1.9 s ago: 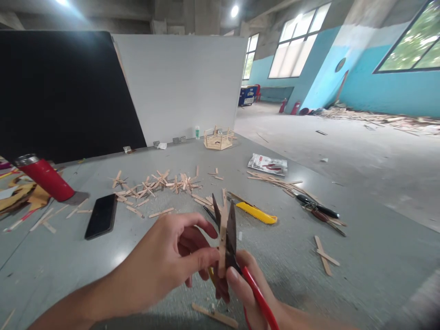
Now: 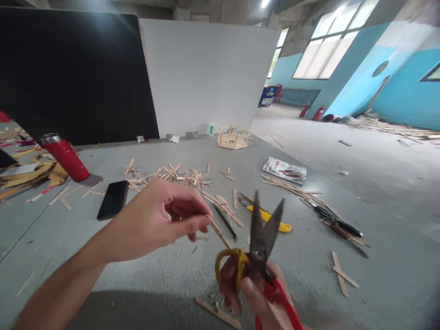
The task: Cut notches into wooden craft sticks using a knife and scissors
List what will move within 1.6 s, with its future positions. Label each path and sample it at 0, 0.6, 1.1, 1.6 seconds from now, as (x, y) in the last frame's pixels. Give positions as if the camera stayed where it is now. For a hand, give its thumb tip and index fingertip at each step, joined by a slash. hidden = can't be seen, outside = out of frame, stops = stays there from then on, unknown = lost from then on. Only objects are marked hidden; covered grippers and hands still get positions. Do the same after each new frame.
scissors with red and yellow handles: (257, 258) (257, 234) (275, 242) (279, 236)
wooden craft stick: (221, 235) (223, 247) (227, 254) (238, 254)
left hand: (211, 220)/(209, 227) (216, 242)/(223, 244) (226, 256)/(224, 260) (226, 243)/(232, 255)
right hand: (242, 283)/(228, 285) (231, 249)/(233, 260) (236, 253)/(239, 267) (247, 245)/(249, 266)

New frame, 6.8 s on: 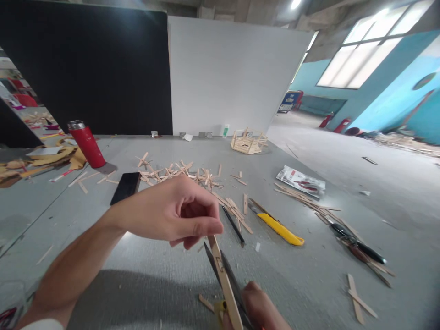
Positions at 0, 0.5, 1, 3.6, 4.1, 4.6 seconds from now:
wooden craft stick: (224, 278) (215, 273) (213, 274) (225, 285) (225, 284) (225, 278)
left hand: (230, 244)/(209, 245) (222, 246)/(206, 251) (220, 245)/(202, 253) (224, 271)/(218, 267) (223, 268)/(220, 265) (227, 265)/(224, 257)

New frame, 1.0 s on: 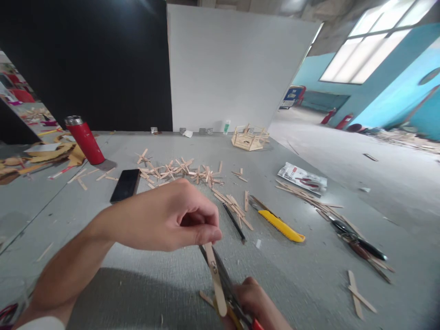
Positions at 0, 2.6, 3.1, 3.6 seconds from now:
wooden craft stick: (215, 274) (228, 286) (227, 285) (227, 279)
left hand: (222, 244)/(204, 253) (227, 271)/(221, 266) (225, 268)/(222, 264) (230, 265)/(226, 256)

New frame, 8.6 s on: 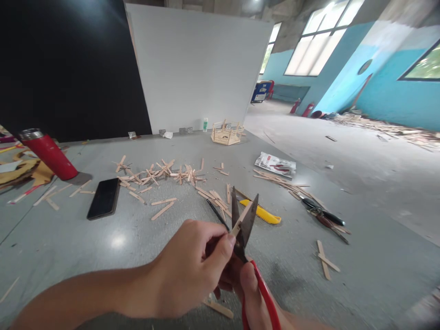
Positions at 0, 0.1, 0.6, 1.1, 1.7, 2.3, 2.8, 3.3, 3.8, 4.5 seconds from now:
scissors with red and yellow handles: hidden (239, 250) (240, 250) (241, 252) (240, 250) (236, 252) (232, 253) (233, 251) (230, 258) (228, 255)
wooden craft stick: (236, 227) (236, 226) (237, 230) (235, 230) (236, 231) (233, 233) (231, 232) (231, 227) (231, 237) (228, 234)
left hand: (243, 244)/(227, 269) (237, 235)/(220, 264) (239, 240)/(231, 277) (233, 238)/(226, 278) (235, 243)/(228, 277) (235, 241)/(231, 281) (221, 235)/(196, 258) (215, 224)/(196, 245) (211, 229)/(189, 245) (217, 226)/(187, 238)

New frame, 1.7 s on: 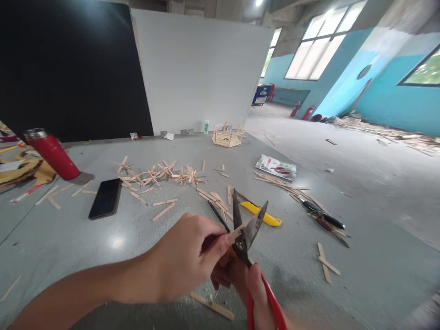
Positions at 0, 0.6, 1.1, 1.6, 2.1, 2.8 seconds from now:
scissors with red and yellow handles: (241, 251) (237, 253) (234, 254) (235, 252) (232, 259) (230, 256)
left hand: (237, 244)/(231, 278) (237, 242)/(233, 281) (224, 236)/(199, 258) (217, 224)/(198, 245) (214, 229)/(191, 245) (220, 226)/(190, 238)

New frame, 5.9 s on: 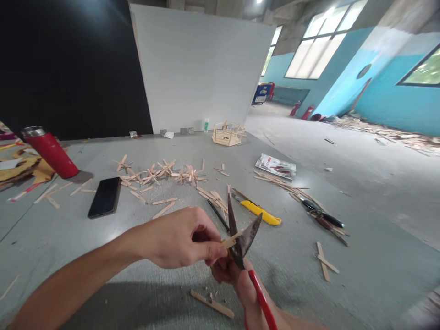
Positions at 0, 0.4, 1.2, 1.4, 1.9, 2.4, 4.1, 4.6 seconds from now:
scissors with red and yellow handles: (237, 255) (236, 247) (231, 259) (231, 254) (227, 256) (229, 256) hidden hidden
wooden craft stick: (232, 241) (230, 232) (231, 239) (229, 233) (226, 239) (228, 236) (230, 246) (241, 238)
left hand: (228, 254)/(208, 268) (224, 238)/(216, 262) (215, 243)/(206, 258) (210, 234)/(204, 251) (213, 231)/(201, 248) (213, 223)/(203, 242) (219, 259)/(215, 279) (225, 228)/(201, 243)
right hand: (238, 274)/(214, 265) (238, 262)/(220, 269) (234, 278)/(212, 284) (235, 270)/(214, 280) (227, 277)/(213, 285) (229, 271)/(218, 284) unknown

